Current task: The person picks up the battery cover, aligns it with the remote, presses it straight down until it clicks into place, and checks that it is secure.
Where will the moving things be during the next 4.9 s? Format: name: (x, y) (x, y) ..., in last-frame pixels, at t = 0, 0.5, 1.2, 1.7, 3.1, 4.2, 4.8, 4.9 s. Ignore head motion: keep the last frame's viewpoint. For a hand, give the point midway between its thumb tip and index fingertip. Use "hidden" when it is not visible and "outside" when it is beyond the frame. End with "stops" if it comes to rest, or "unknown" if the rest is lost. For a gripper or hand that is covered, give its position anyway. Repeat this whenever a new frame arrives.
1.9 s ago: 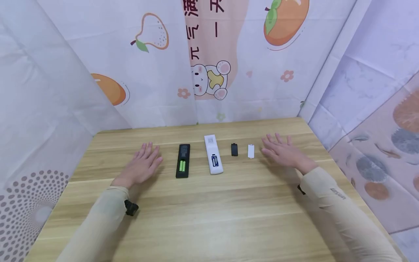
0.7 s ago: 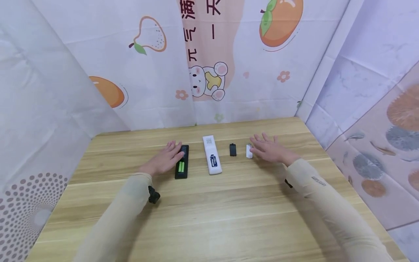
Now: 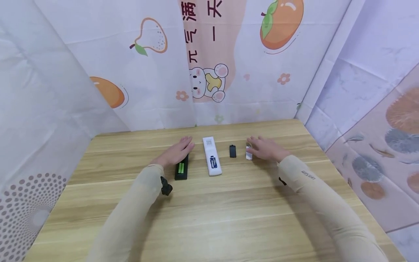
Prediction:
left hand: (190, 140) (198, 134) (201, 135) (204, 138) (206, 141) stops

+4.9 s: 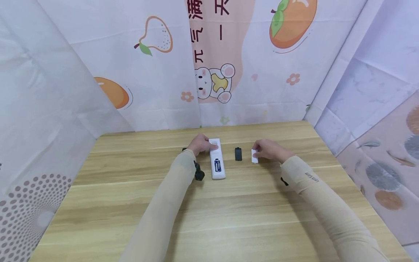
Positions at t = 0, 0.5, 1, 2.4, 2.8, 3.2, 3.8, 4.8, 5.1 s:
white battery cover: (255, 156) (254, 156) (254, 156) (252, 156) (251, 155) (249, 156) (248, 156) (242, 152) (241, 153)
right hand: (253, 153) (253, 153) (254, 154) (252, 152) (250, 152) (248, 152) (245, 153) (240, 149) (239, 149)

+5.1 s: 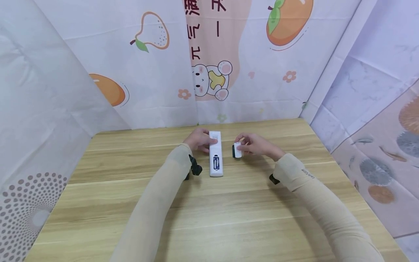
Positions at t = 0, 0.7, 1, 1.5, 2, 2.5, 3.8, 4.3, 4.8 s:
white battery cover: (238, 150) (234, 147) (232, 147) (229, 146) (229, 149) (226, 150) (221, 150) (219, 155) (217, 158)
right hand: (236, 146) (232, 144) (230, 143) (227, 143) (226, 145) (225, 146) (220, 147) (217, 151) (216, 154)

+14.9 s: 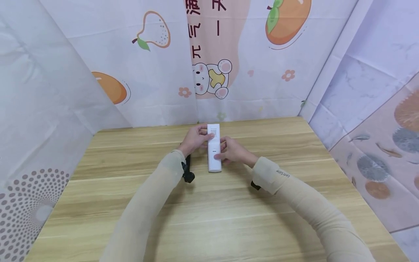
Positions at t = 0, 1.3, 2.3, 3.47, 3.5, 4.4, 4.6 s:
left hand: (211, 131) (210, 144) (210, 148) stops

